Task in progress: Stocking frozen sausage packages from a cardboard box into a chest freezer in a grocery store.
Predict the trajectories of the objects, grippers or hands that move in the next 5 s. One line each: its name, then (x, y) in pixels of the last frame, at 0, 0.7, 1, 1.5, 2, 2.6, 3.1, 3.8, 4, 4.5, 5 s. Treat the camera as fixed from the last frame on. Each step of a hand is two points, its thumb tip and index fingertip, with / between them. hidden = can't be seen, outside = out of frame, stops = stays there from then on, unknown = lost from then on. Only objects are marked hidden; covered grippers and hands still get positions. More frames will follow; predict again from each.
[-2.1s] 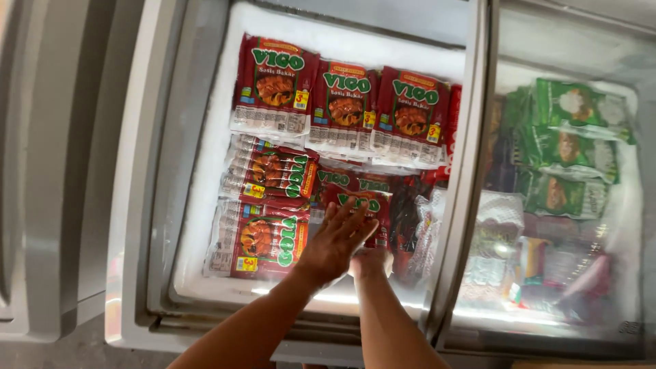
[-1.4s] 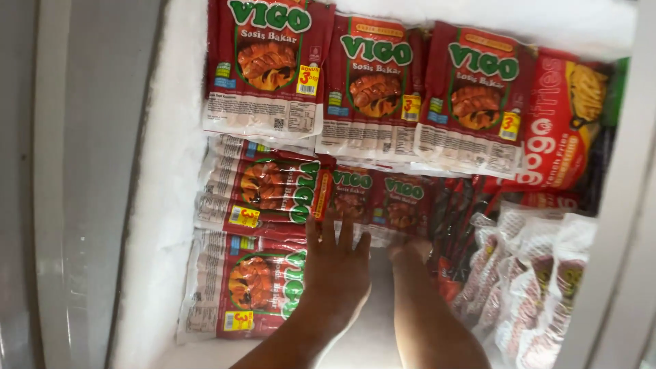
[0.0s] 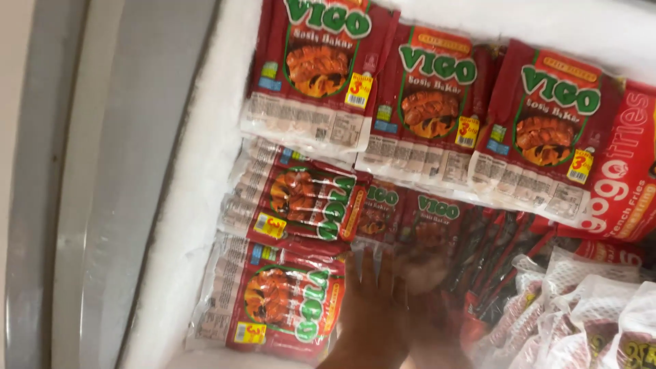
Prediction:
red Vigo sausage package: (428, 234) (437, 253) stops
left hand: (406, 309)/(397, 276) (398, 296)/(387, 258) (398, 291)/(381, 250) (434, 273)/(424, 247) outside outside unknown
right hand: (409, 229)/(420, 209) (403, 231)/(394, 230) (389, 217)/(376, 219) (432, 235)/(399, 242) outside outside outside outside outside outside unknown

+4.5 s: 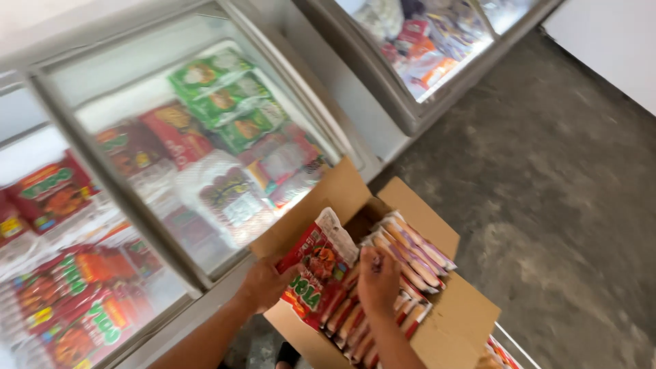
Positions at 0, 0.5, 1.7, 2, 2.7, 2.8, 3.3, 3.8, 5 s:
red Vigo sausage package: (317, 266) (233, 305) (164, 315) (167, 317) (159, 316) (157, 315) (163, 310) (166, 305) (141, 309)
left hand: (300, 267)/(289, 266) (114, 334)/(161, 329) outside outside outside outside outside outside outside
right hand: (362, 251)/(373, 251) (157, 289)/(174, 289) (37, 314)/(88, 307) (13, 326)/(66, 309) (4, 350)/outside (15, 323)/(13, 282) outside outside outside

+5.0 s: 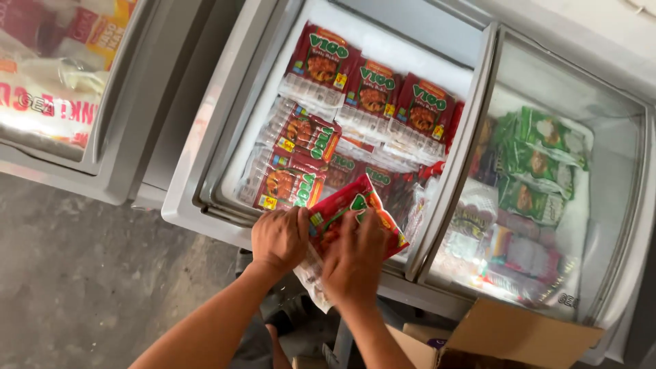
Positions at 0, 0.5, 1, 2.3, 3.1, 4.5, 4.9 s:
red Vigo sausage package: (343, 236) (335, 236) (328, 249) (319, 233) (320, 245) (365, 171) (350, 175)
left hand: (306, 204)/(301, 216) (320, 221)/(313, 212) (324, 199)/(309, 210) (280, 190)/(278, 218) (277, 192)/(276, 217) (343, 178)/(339, 147) (346, 192)/(347, 161)
right hand: (329, 240)/(347, 208) (346, 221)/(355, 197) (332, 236)/(328, 208) (357, 206)/(377, 198) (340, 273)/(347, 243) (370, 171)/(379, 177) (361, 174)/(362, 186)

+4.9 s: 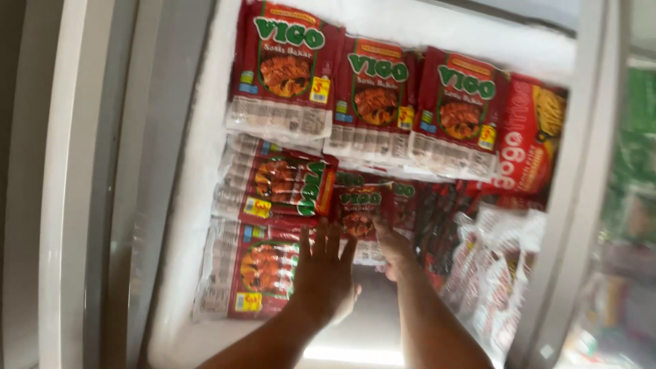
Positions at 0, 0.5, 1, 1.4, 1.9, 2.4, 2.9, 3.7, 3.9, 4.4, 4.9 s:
red Vigo sausage package: (360, 222) (343, 206) (350, 198) (345, 209) stops
left hand: (361, 281)/(353, 225) (355, 279)/(350, 233) (354, 255)/(350, 219) (350, 252)/(346, 215) (362, 254)/(361, 215) outside/(367, 357) outside outside outside outside outside
right hand: (375, 217)/(377, 226) (359, 206)/(368, 202) (338, 215)/(346, 216) (330, 231)/(336, 238) (374, 256)/(365, 263) outside outside outside outside outside outside

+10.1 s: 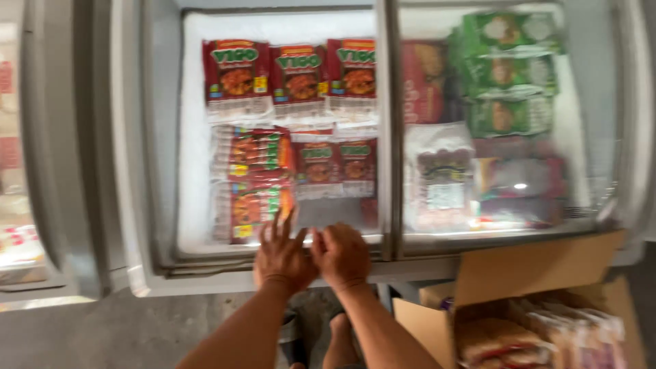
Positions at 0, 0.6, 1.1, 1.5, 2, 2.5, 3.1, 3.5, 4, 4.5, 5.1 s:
red Vigo sausage package: hidden hidden (556, 363) (562, 333) (588, 346) (473, 331) (387, 314) (327, 262) (323, 249) (317, 252) (315, 254)
left hand: (308, 251)/(305, 231) (330, 249)/(304, 225) (513, 351)/(533, 334) (523, 348)/(522, 320) (589, 345)/(561, 326) (452, 312)/(435, 318) (362, 314)/(344, 312) (313, 273)/(298, 283) (313, 273)/(299, 283) (305, 278)/(297, 280) (304, 274)/(299, 280)
right hand: (312, 233)/(323, 242) (509, 298)/(513, 294) (598, 353)/outside (598, 365)/outside (652, 364)/(640, 359) (532, 298)/(525, 302) (351, 302)/(359, 276) (320, 307)/(343, 266) (355, 243)/(355, 233) (338, 243)/(353, 225) (318, 288)/(339, 247)

